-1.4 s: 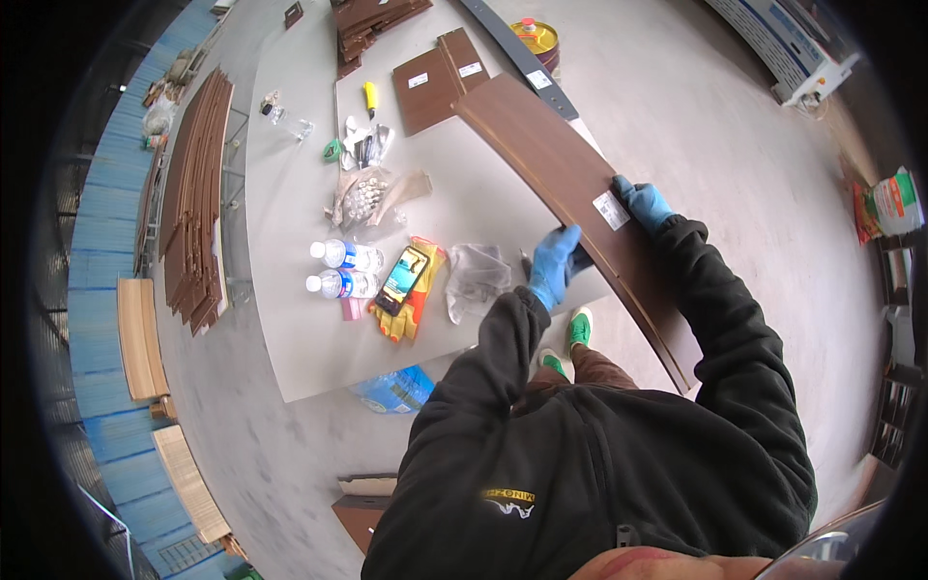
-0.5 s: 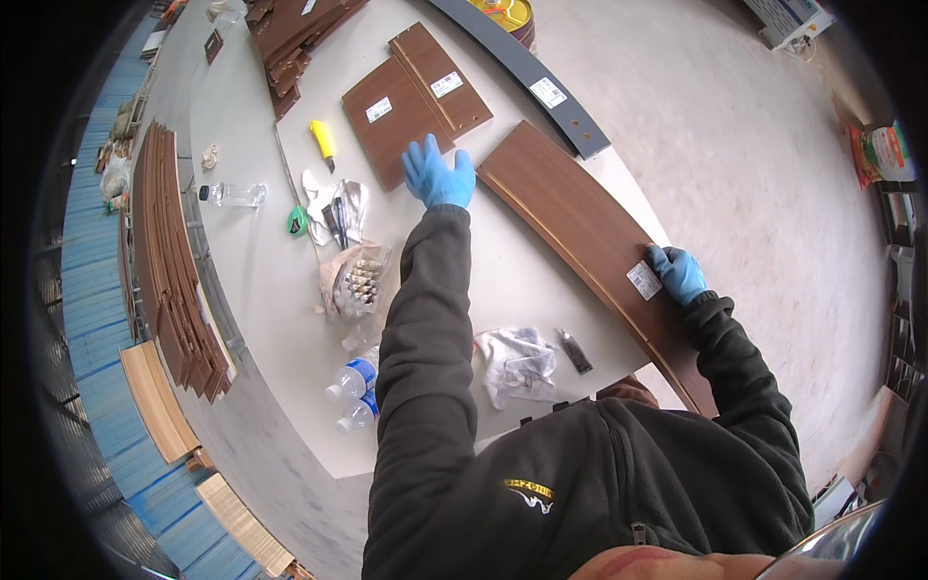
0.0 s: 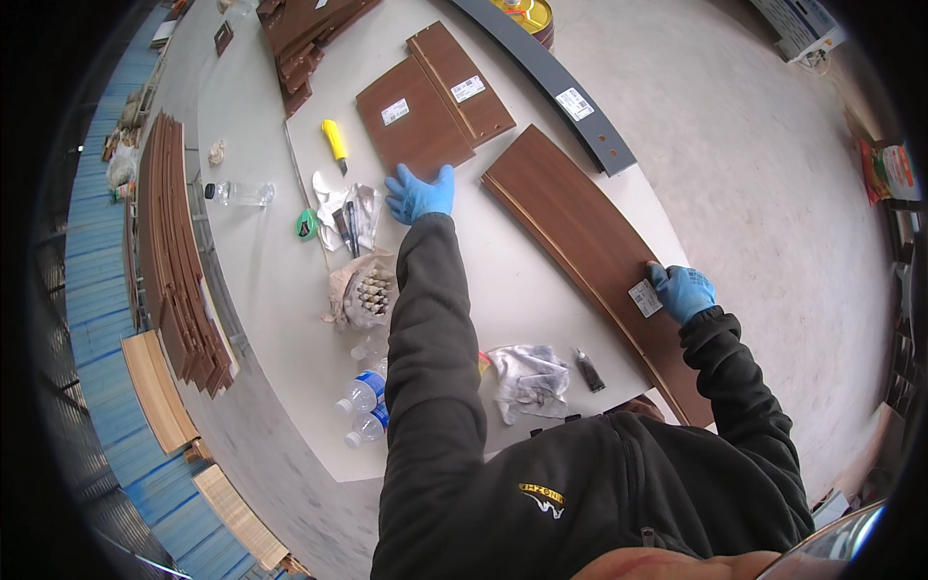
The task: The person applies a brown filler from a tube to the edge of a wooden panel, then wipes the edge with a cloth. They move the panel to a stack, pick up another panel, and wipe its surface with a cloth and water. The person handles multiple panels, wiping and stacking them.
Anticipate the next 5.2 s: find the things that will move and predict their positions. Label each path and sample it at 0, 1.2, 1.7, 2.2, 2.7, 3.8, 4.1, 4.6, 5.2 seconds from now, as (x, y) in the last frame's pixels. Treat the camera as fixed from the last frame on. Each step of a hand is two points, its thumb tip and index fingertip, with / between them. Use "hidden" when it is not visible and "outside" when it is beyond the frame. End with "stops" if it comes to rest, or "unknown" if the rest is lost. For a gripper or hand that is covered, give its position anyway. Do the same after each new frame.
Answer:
long wide brown panel: (606, 268) (628, 280) stops
short wide brown panel: (410, 120) (414, 125) (415, 122) (420, 122) (443, 140) (533, 208) (532, 208) (539, 214) (547, 211)
narrow grooved brown panel: (461, 81) (454, 80) (456, 81) (452, 74) (583, 125) (668, 368) (661, 386) (670, 352) (660, 335)
left hand: (448, 169)/(399, 166) (430, 176)/(394, 181) (422, 172)/(396, 184) (408, 159)/(405, 162) (444, 209)/(448, 197) (531, 261)/(533, 252) (532, 265)/(529, 262) (532, 274)/(523, 274) (576, 310)/(566, 305)
right hand: (653, 265)/(667, 286) (473, 138)/(497, 102) (482, 117)/(508, 100) (473, 93)/(496, 89) (687, 186)/(670, 187) (711, 384)/(704, 393) (698, 404)/(690, 408) (707, 375)/(704, 387) (696, 343)/(701, 335)

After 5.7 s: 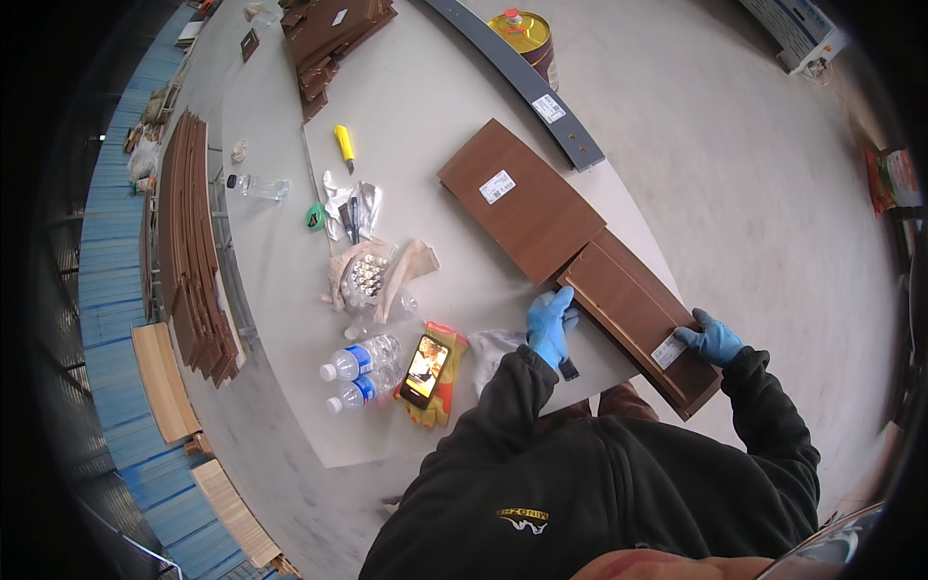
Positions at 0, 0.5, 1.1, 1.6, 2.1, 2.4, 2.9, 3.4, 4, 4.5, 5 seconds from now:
long wide brown panel: (609, 244) (524, 141) (484, 107) (482, 102) hidden hidden hidden hidden hidden hidden hidden
short wide brown panel: (519, 197) (449, 105) (421, 77) (411, 77) stops
narrow grooved brown panel: (638, 319) (545, 216) (495, 166) (496, 163) (487, 169) stops
left hand: (566, 288)/(564, 288) (475, 181)/(471, 179) (492, 181)/(470, 187) (477, 192)/(461, 192) (551, 430)/(548, 411) (517, 485)/(520, 467) (428, 561)/(438, 556) (354, 523)/(360, 523) (312, 478)/(319, 478) (238, 370)/(245, 368) (233, 313)/(234, 316)
right hand: (677, 329)/(692, 321) (577, 212)/(600, 237) (515, 165)/(552, 175) (536, 186)/(551, 185) (521, 311)/(501, 300) (503, 484)/(496, 483) (373, 572)/(373, 571) (313, 515)/(320, 514) (269, 438)/(275, 443) (247, 372)/(255, 374) (229, 297)/(239, 297)

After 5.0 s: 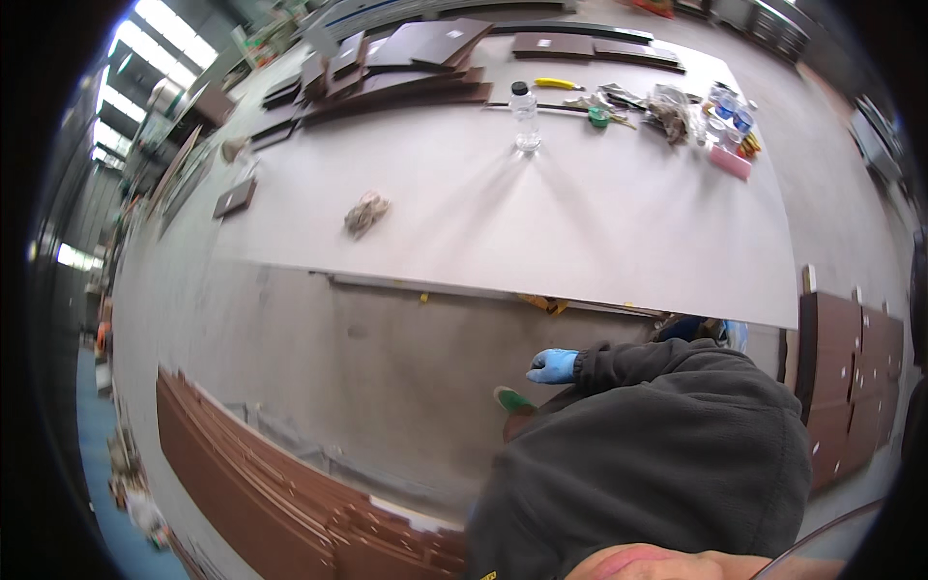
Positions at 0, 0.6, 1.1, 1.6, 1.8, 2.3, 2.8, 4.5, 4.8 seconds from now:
long brown panel with drilled holes: (392, 90) (392, 90) (392, 90) (392, 90) (392, 90) (382, 96) (385, 105) (459, 232) (506, 245)
left hand: (482, 486)/(488, 489) (341, 264)/(350, 267) (342, 184)/(350, 188) (339, 115)/(350, 124) (338, 108)/(349, 116) (349, 105)/(358, 111) (353, 109)/(361, 110) (343, 211)/(359, 212) (392, 228)/(403, 232)
right hand: (528, 376)/(533, 374) (444, 273)/(452, 280) (434, 225)/(443, 234) (389, 122)/(396, 112) (380, 104)/(385, 81) (392, 102)/(387, 76) (385, 107)/(380, 88) (512, 267)/(494, 214) (557, 270)/(539, 221)

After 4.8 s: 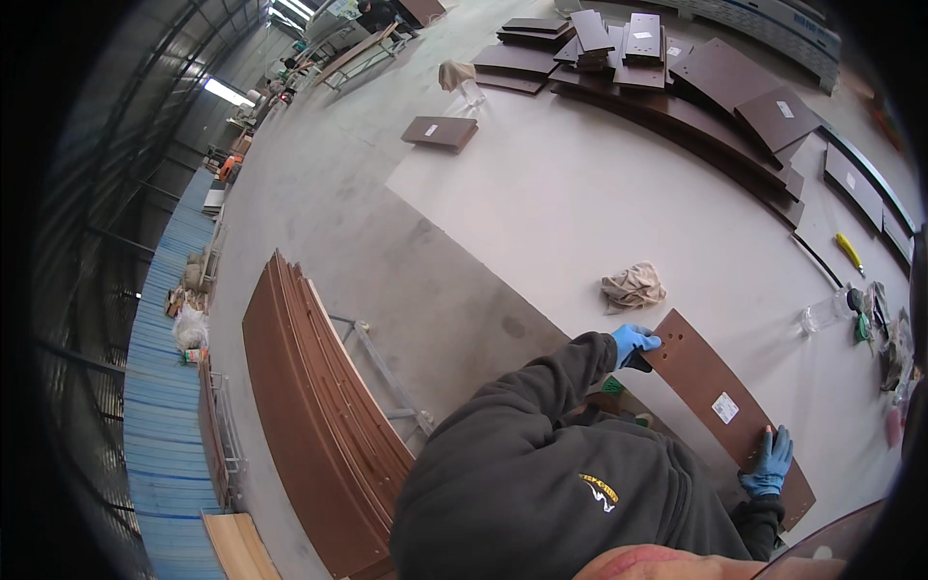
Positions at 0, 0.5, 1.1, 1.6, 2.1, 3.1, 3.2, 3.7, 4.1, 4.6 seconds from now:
long brown panel with drilled holes: (737, 420) (739, 423) (738, 434) (739, 445) (737, 441) (708, 431) (703, 430) (697, 422) stops
crumpled beige cloth: (634, 287) (634, 287) (634, 287) (623, 272) (674, 362) (805, 486) (826, 533) (834, 515) (816, 487) (831, 481)
left hand: (658, 339)/(660, 341) (659, 348)/(660, 347) (651, 365)/(652, 364) (639, 370)/(644, 364) (636, 363)/(649, 366) (626, 346)/(627, 346) (623, 344)/(623, 343) (621, 339)/(621, 339) stops
right hand: (751, 467)/(774, 424) (754, 465)/(774, 425) (694, 381)/(704, 348) (632, 286)/(633, 277) (661, 377)/(680, 363) (787, 485)/(792, 478) (821, 520)/(829, 517) (829, 515)/(837, 506) (806, 497)/(814, 488) (824, 490)/(824, 484)

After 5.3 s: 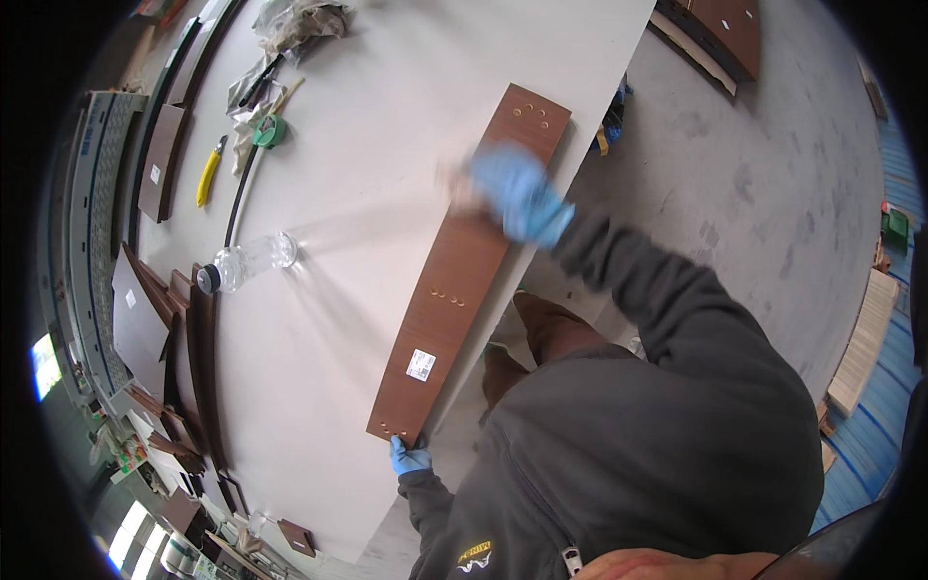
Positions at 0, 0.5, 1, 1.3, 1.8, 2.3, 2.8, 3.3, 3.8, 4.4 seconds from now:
long brown panel with drilled holes: (454, 286) (462, 280) (452, 291) (434, 325) (434, 326) (433, 327) (437, 313) (446, 290) (453, 266) (453, 275)
crumpled beige cloth: (461, 186) (497, 120) (396, 433) (378, 428) (362, 425) (379, 408) (375, 454) (403, 423) (445, 203) (481, 119)
left hand: (392, 436)/(393, 427) (396, 434)/(393, 423) (402, 429)/(399, 415) (383, 444)/(392, 415) (380, 452)/(397, 406) (379, 456)/(399, 407) (380, 454)/(390, 419) (381, 445)/(387, 415) (392, 430)/(394, 415) (391, 439)/(391, 427)
right hand: (497, 169)/(481, 155) (517, 134)/(510, 112) (416, 426)/(402, 421) (390, 421)/(381, 417) (378, 427)/(366, 424) (395, 415)/(376, 418) (401, 458)/(383, 456) (411, 439)/(398, 439) (485, 198)/(465, 192) (513, 116)/(495, 109)

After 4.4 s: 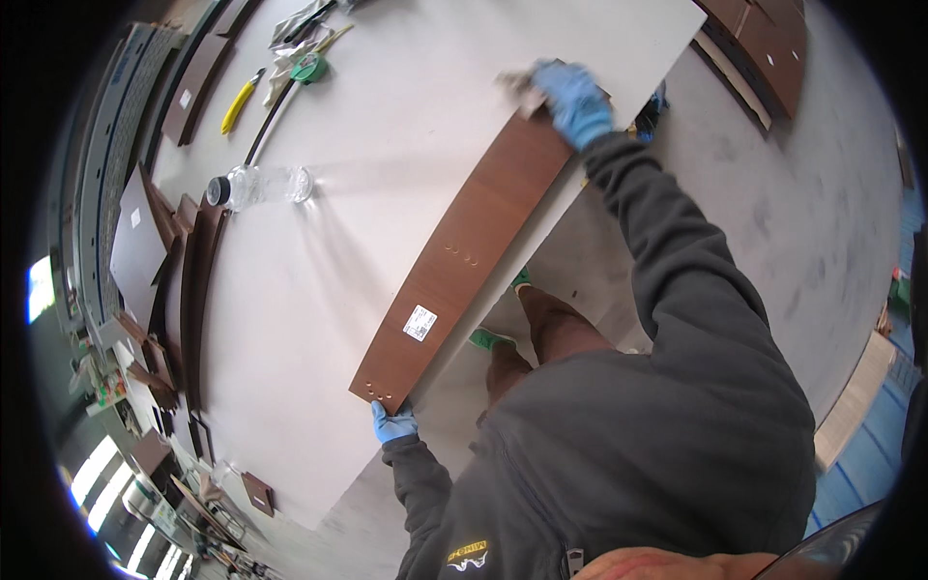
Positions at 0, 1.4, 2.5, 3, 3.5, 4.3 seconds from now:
long brown panel with drilled holes: (464, 246) (456, 273) (464, 244) (472, 245) (475, 273) (476, 270)
crumpled beige cloth: (522, 90) (421, 210) (514, 41) (493, 55) (440, 154) (499, 42)
left hand: (371, 402)/(374, 391) (405, 443)/(400, 421) (393, 432)/(402, 418) (407, 425)/(419, 411) (414, 440)/(430, 427) (410, 447)/(430, 439)
right hand: (554, 93)/(537, 82) (450, 213)/(439, 210) (510, 62)/(501, 60) (505, 79)/(497, 71) (476, 134)/(456, 124) (518, 53)/(512, 36)

